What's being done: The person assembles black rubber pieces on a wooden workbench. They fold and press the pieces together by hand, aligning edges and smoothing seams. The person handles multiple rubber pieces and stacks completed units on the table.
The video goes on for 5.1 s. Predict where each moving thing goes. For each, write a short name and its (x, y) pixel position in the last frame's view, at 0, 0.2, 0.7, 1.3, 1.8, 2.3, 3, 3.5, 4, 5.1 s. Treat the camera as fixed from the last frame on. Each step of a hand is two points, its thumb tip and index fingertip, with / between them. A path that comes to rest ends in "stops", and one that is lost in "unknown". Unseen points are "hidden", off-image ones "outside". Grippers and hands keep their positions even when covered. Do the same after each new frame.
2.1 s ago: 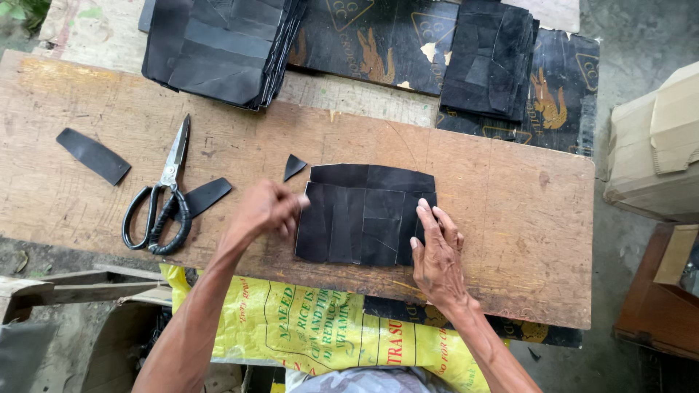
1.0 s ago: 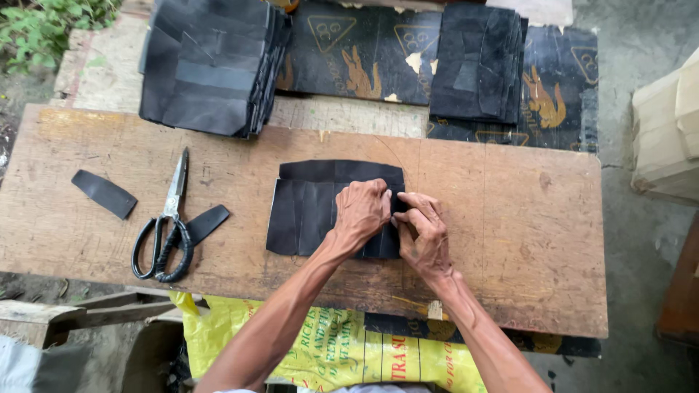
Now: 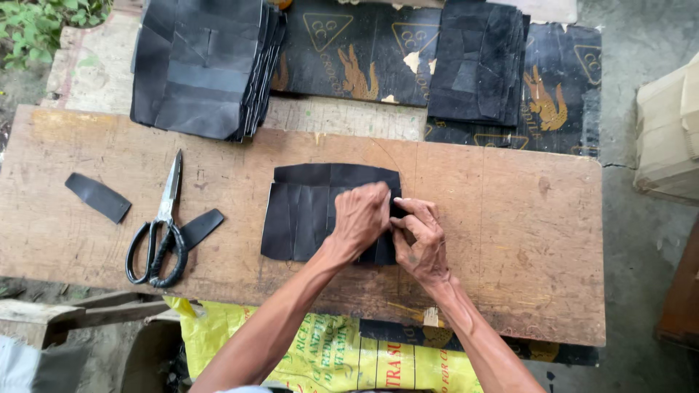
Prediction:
left hand: (386, 194)/(377, 203) (382, 204)/(372, 212) (372, 189)/(363, 191) (377, 190)/(363, 192) (396, 185)/(386, 187) (377, 194)/(370, 201) (375, 235)/(362, 245) (376, 222)/(363, 233) (361, 216)/(351, 226) (366, 233)/(353, 244)
right hand: (395, 226)/(397, 221) (394, 224)/(396, 219) (393, 226)/(397, 223) (394, 226)/(398, 225) (392, 224)/(394, 222) (393, 224)/(397, 223) (393, 222)/(397, 223) (391, 220)/(395, 219) (380, 222)/(383, 219) (386, 221)/(388, 222)

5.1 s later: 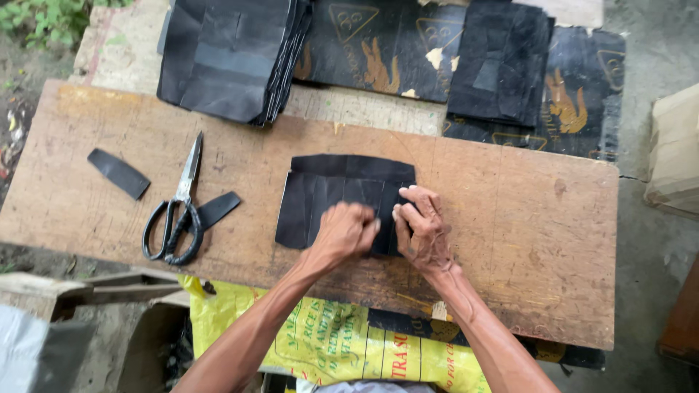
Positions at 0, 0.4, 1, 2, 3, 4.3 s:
left hand: (378, 222)/(364, 231) (373, 226)/(366, 231) (370, 222)/(356, 236) (369, 227)/(359, 243) (376, 197)/(364, 206) (252, 204)/(255, 222)
right hand: (399, 211)/(401, 212) (396, 209)/(398, 208) (396, 208)/(398, 207) (395, 208)/(397, 207) (395, 209)/(397, 208) (367, 234)/(363, 218)

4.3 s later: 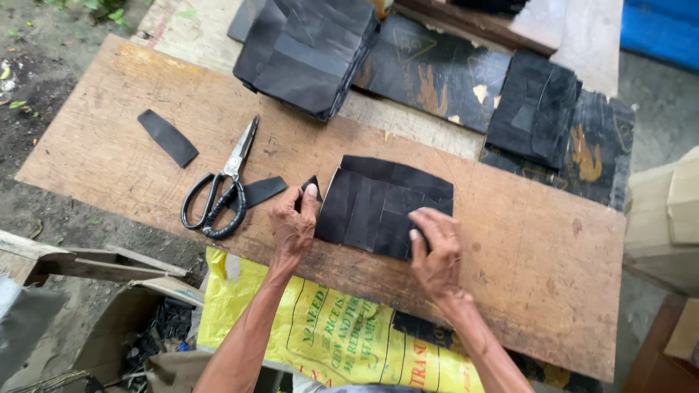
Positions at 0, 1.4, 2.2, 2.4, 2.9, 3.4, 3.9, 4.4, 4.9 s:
black patchwork rubber panel with joined strip: (384, 207) (395, 202) (400, 207) (399, 198) (306, 40) (313, 46) (288, 48) stops
left hand: (311, 184)/(307, 204) (398, 220)/(390, 230) (366, 185)/(363, 176) (360, 165)/(377, 158) (312, 91)/(314, 95) (316, 93)/(312, 105) (418, 176)/(415, 179) (538, 174)/(551, 148) (537, 151)/(547, 145)
right hand: (414, 230)/(413, 214) (466, 206)/(477, 185) (468, 209)/(475, 192) (471, 210)/(481, 190) (472, 208)/(476, 190) (473, 209)/(473, 194) (562, 183)/(569, 175) (566, 168)/(577, 145) (567, 163)/(579, 140)

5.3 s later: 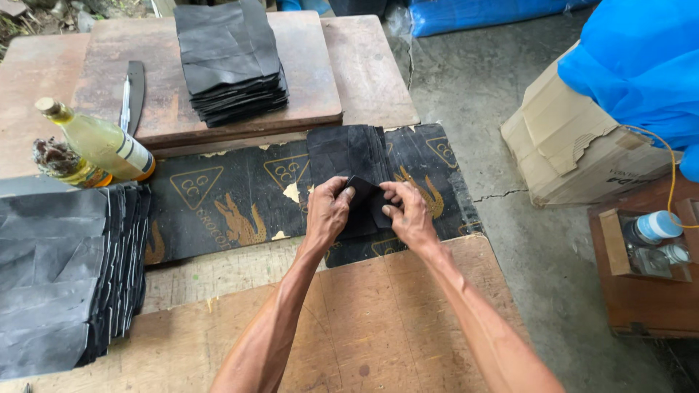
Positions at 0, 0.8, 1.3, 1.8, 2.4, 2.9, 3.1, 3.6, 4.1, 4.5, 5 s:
black rectangular rubber panel: (344, 169) (340, 160) (337, 148) (257, 308) (251, 348) (260, 361) (257, 366) (266, 356) outside outside outside
long narrow black rubber strip: hidden hidden hidden hidden hidden outside (269, 357) (320, 291) (312, 360) (314, 359) (306, 369)
left hand: (352, 187)/(353, 179) (355, 178)/(361, 172) (313, 173)/(318, 151) (292, 345)/(283, 325) outside outside outside outside outside outside/(132, 387) outside
right hand: (386, 209)/(382, 186) (385, 207)/(373, 169) (392, 203)/(382, 144) (381, 196)/(373, 159) outside/(284, 365) outside/(290, 388) outside/(297, 385) (358, 299)/(345, 293) outside/(334, 370) outside/(326, 372) outside/(311, 377)

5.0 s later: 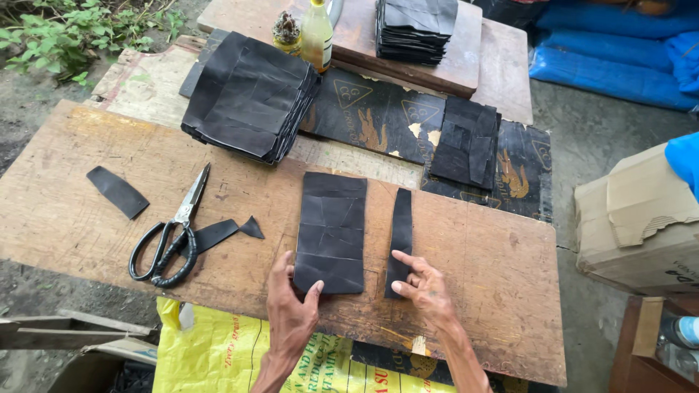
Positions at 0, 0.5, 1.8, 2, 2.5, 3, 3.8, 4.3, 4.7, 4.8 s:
black rectangular rubber panel: (331, 233) (331, 219) (341, 202) (341, 203) (342, 204) stops
long narrow black rubber strip: (400, 242) (400, 229) (392, 212) stops
left hand: (319, 285)/(288, 257) (350, 265)/(331, 241) (359, 253)/(349, 227) (359, 253)/(349, 227) (359, 254)/(349, 228) (362, 251)/(349, 228) (365, 251)/(349, 231) (363, 260)/(352, 234) stops
right hand: (391, 291)/(395, 254) (390, 269)/(395, 243) (378, 253)/(385, 222) (378, 253)/(385, 222) (378, 255)/(384, 223) (376, 255)/(383, 223) (375, 255)/(384, 224) (379, 251)/(413, 223) (372, 254)/(404, 217) (372, 254)/(404, 217)

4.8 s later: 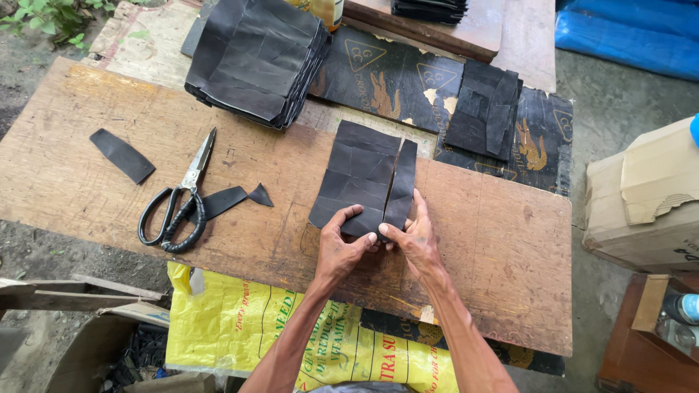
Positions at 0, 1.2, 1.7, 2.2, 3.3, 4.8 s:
long narrow black rubber strip: (401, 189) (403, 192) (405, 191) (404, 189) (413, 195) (412, 195)
left hand: (375, 235)/(363, 208) (375, 234)/(360, 219) (375, 234)/(361, 218) (378, 232)/(376, 226) (379, 235)/(377, 215) (382, 232)/(375, 214)
right hand: (382, 228)/(415, 191) (384, 229)/(413, 194) (381, 231)/(419, 192) (396, 234)/(398, 213) (398, 241)/(408, 216) (394, 242)/(405, 215)

